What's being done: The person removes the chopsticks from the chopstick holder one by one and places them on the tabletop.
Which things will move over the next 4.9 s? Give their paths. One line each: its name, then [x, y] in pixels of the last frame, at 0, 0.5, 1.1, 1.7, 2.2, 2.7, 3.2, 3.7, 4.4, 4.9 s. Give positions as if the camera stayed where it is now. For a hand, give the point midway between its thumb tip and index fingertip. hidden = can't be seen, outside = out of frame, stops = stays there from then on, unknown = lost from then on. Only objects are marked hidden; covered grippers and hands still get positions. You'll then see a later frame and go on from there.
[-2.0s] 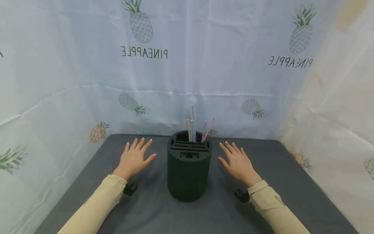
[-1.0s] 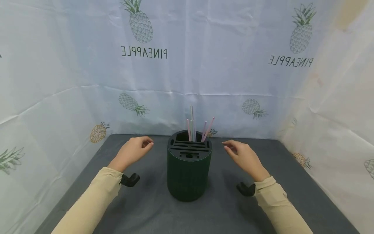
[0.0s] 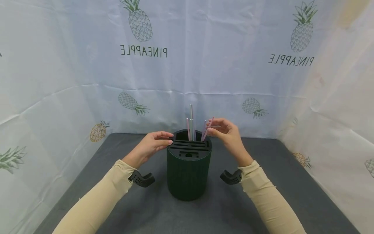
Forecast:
pink chopstick: [208, 129] [208, 130] [216, 110] [233, 130] [221, 170] [218, 175] [217, 176] stops
right hand: [210, 128] [208, 130] [223, 91] [237, 104] [220, 148] [215, 155] [213, 158] [212, 160] [225, 127] [213, 123]

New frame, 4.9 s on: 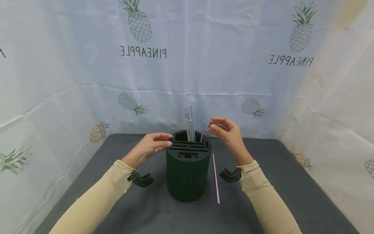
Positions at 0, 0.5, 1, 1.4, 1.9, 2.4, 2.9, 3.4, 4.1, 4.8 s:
purple chopstick: [203, 131] [203, 131] [205, 125] [228, 95] [235, 146] [227, 170] [224, 177] [223, 180] stops
right hand: [212, 124] [202, 133] [205, 119] [237, 75] [239, 119] [228, 147] [222, 156] [219, 162] [217, 163] [223, 127]

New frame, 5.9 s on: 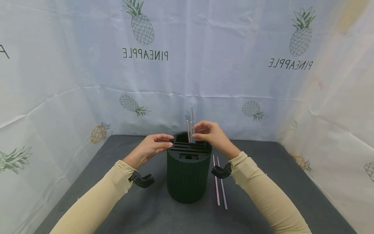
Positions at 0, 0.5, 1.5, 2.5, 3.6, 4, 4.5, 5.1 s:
light blue chopstick: [194, 132] [214, 108] [234, 168] [228, 182] stops
right hand: [192, 134] [221, 88] [234, 144] [225, 164] [223, 165] [223, 165] [226, 128] [192, 131]

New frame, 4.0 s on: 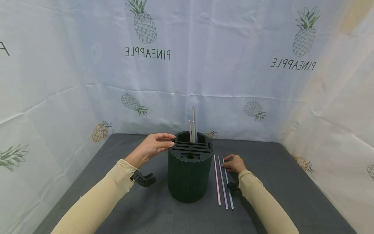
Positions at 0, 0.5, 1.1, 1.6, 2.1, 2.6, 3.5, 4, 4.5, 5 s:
pale green chopstick: hidden [193, 132] [194, 132] [199, 126] [231, 91] [247, 136] [235, 180] [234, 183] stops
right hand: [225, 165] [228, 128] [194, 131] [198, 123] [245, 67] [253, 112] [233, 159] [230, 165] stops

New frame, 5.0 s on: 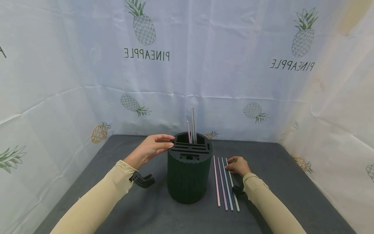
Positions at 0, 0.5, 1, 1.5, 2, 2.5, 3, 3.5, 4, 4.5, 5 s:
pink chopstick: [189, 132] [189, 132] [189, 132] [189, 132] [189, 132] [210, 113] [248, 114] [245, 159] [242, 180] [239, 184] [238, 185]
right hand: [228, 167] [231, 153] [222, 119] [189, 129] [188, 137] [215, 97] [258, 94] [246, 139] [240, 161] [236, 167] [234, 169]

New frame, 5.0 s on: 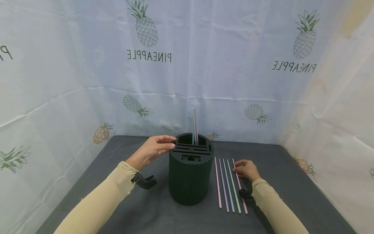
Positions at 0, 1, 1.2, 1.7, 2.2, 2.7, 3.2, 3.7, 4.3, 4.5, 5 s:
purple chopstick: [196, 127] [196, 127] [196, 127] [196, 127] [196, 127] [196, 127] [214, 106] [243, 126] [246, 170] [246, 177] [246, 184]
right hand: [236, 170] [239, 155] [236, 141] [215, 113] [198, 122] [196, 125] [221, 93] [253, 106] [246, 152] [245, 159] [243, 169]

